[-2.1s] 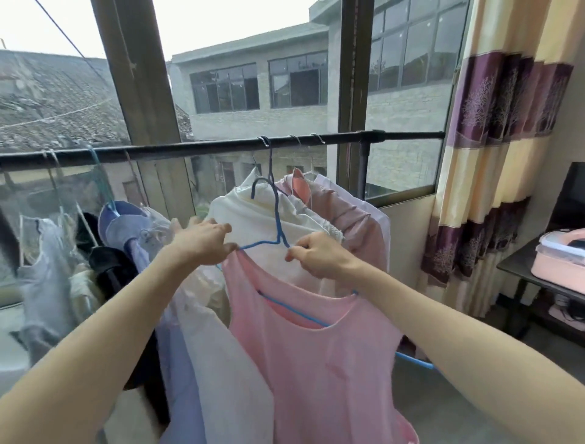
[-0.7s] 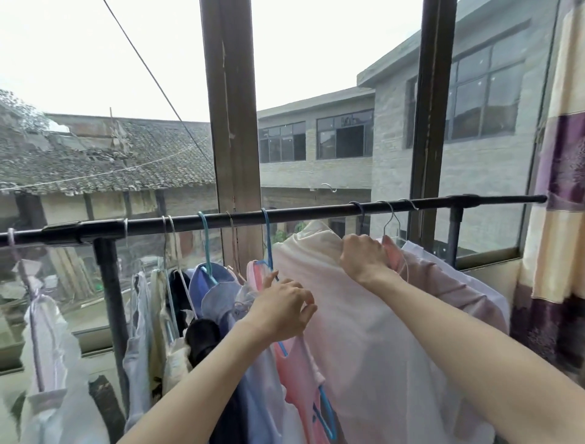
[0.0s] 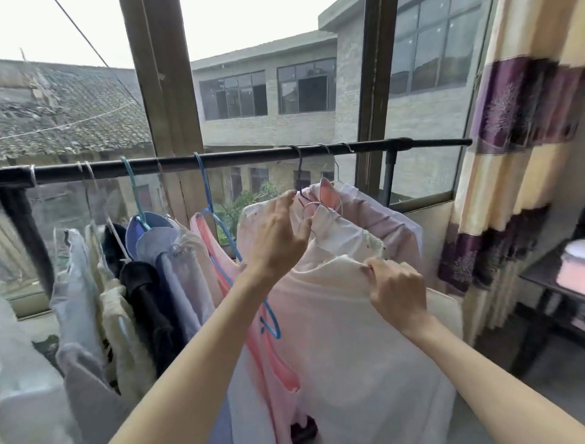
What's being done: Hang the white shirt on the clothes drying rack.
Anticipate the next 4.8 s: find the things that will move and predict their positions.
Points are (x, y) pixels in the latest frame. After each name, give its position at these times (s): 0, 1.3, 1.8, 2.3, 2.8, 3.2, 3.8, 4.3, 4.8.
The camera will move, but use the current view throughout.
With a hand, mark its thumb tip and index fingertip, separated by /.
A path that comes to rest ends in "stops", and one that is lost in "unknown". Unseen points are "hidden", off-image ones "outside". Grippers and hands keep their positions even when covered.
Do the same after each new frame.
white collared shirt on wire hanger: (356, 352) (557, 432) outside outside outside (424, 438) outside outside outside
left hand: (313, 214)/(296, 189) (525, 400)/(476, 347) (414, 341)/(430, 329) (361, 370)/(377, 383) (330, 354)/(331, 349) (347, 347)/(354, 327) (335, 328)/(333, 335) (389, 391)/(377, 379) (399, 352)/(389, 369)
right hand: (367, 265)/(374, 278) (531, 308)/(528, 324) (512, 417)/(521, 438) (462, 414)/(459, 422) (446, 402)/(467, 419) (464, 370)/(472, 390) (451, 378)/(460, 394) (458, 371)/(449, 375) (425, 392)/(429, 375)

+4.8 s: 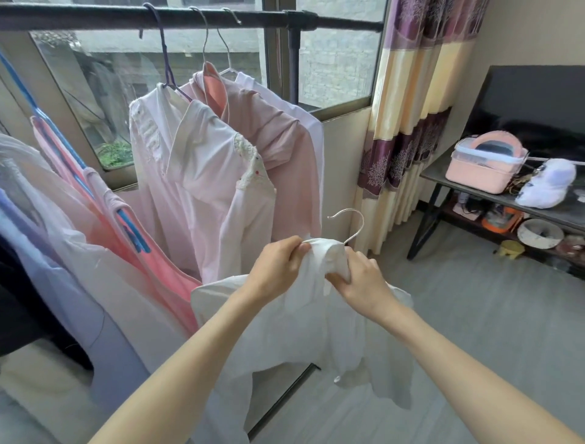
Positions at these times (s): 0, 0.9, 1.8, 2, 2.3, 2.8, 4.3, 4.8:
white collared shirt on wire hanger: (315, 325) (291, 318) (289, 296) (289, 298) (318, 291) (360, 293) (330, 317) (307, 309)
left hand: (303, 243)/(290, 258) (294, 230)/(277, 251) (286, 221)/(275, 247) (295, 225)/(277, 249) (281, 229)/(265, 206) (257, 214)/(254, 232) (314, 220)/(313, 231) (304, 217)/(308, 228)
right hand: (326, 273)/(332, 260) (395, 239)/(387, 236) (331, 220)/(330, 217) (311, 212)/(311, 222) (358, 191)/(349, 200) (428, 187)/(416, 197) (361, 229)/(368, 215) (383, 244)/(394, 224)

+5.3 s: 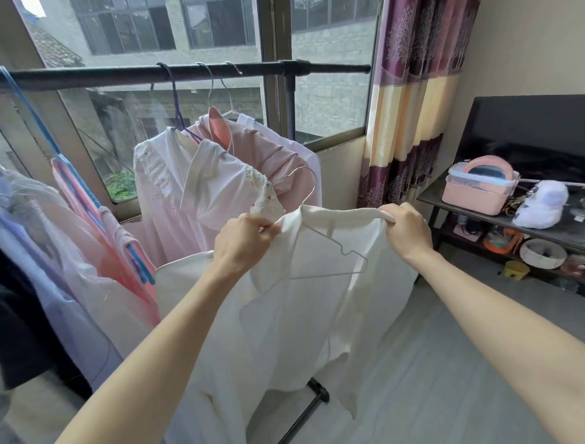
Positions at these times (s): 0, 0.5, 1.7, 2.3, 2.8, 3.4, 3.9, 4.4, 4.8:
white collared shirt on wire hanger: (292, 316) (304, 313) (298, 314) (331, 324) (338, 330) (310, 319) (329, 316) (347, 308) (348, 302)
left hand: (278, 221)/(276, 230) (276, 214)/(275, 219) (288, 234)/(290, 241) (304, 253)/(299, 249) (247, 245)/(258, 235) (229, 259)/(241, 239) (276, 304)/(266, 284) (264, 256)/(249, 247) (243, 267)/(249, 268)
right hand: (391, 216)/(377, 212) (395, 226)/(384, 223) (313, 216)/(313, 216) (333, 200)/(333, 203) (330, 228)/(331, 230) (333, 210)/(332, 214) (337, 204)/(333, 209) (372, 190)/(367, 197) (378, 189)/(374, 195)

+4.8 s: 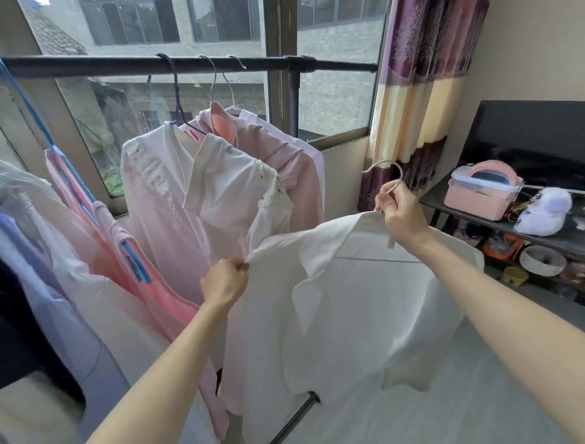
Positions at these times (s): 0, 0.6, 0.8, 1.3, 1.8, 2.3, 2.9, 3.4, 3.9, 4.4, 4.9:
white collared shirt on wire hanger: (347, 307) (334, 318) (317, 322) (293, 318) (284, 311) (283, 298) (291, 300) (295, 302) (287, 305) (299, 320) (327, 314)
left hand: (240, 267)/(247, 269) (314, 238)/(302, 253) (301, 228)/(292, 249) (278, 234)/(270, 249) (260, 224)/(247, 244) (253, 212)/(235, 237) (247, 210)/(234, 235) (261, 214)/(251, 237) (259, 211)/(252, 227) (285, 229)/(284, 231) (240, 239)/(238, 249)
right hand: (382, 192)/(377, 198) (335, 207)/(335, 208) (358, 238)/(370, 211) (373, 212)/(365, 211) (341, 250)/(341, 255) (380, 229)/(386, 210) (397, 238)/(398, 220) (325, 224)/(335, 204) (310, 244)/(301, 246) (302, 199)/(301, 214) (372, 195)/(365, 212)

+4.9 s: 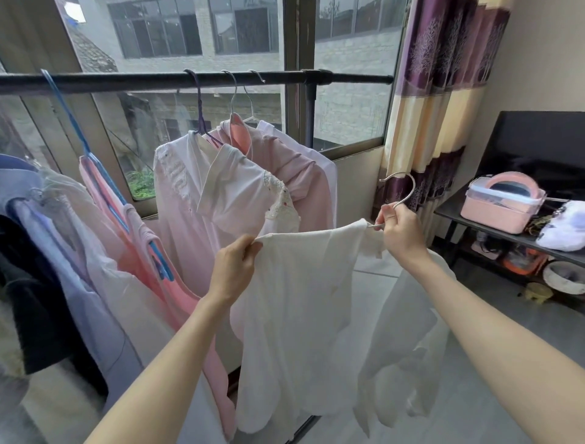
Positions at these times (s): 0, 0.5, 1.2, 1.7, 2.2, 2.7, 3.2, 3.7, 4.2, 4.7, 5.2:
white collared shirt on wire hanger: (338, 320) (338, 318) (322, 324) (305, 318) (300, 304) (292, 295) (299, 288) (295, 270) (268, 258) (197, 225) (172, 264)
left hand: (255, 244)/(253, 253) (246, 242)/(252, 239) (299, 235)/(301, 242) (278, 236)/(279, 239) (260, 210)/(264, 212) (244, 192)/(249, 199) (262, 171)/(268, 172) (235, 174)/(233, 168) (155, 161)/(147, 140) (116, 162)/(118, 160) (98, 141)/(108, 148)
right hand: (386, 204)/(378, 221) (389, 206)/(385, 223) (364, 250)/(379, 226) (362, 231)/(357, 223) (406, 250)/(414, 236) (415, 253)/(420, 240) (298, 162)/(302, 171) (295, 151)/(292, 161) (249, 137)/(254, 144) (114, 105)/(120, 113) (163, 107)/(168, 115)

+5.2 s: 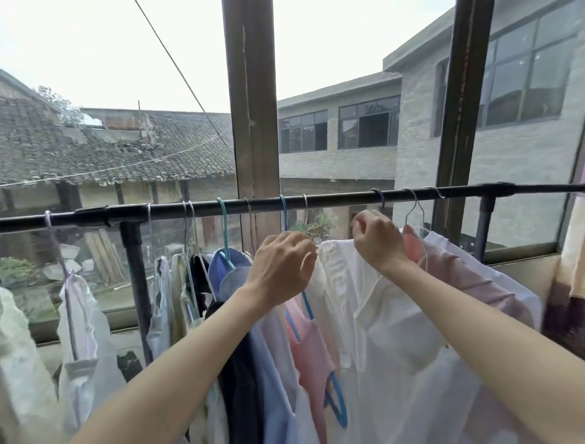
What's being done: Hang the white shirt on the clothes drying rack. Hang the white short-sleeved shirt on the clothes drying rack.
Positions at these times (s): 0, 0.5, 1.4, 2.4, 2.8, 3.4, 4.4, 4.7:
white embellished top on purple hanger: (398, 348) (411, 346) outside outside outside outside outside outside
left hand: (313, 253)/(312, 255) (355, 273)/(357, 277) (545, 362)/(529, 375) outside (503, 348)/(504, 370) (543, 344)/(544, 351) (470, 399)/(462, 402) (492, 402)/(500, 400)
right hand: (357, 221)/(357, 227) (383, 243)/(389, 250) outside outside outside outside outside outside

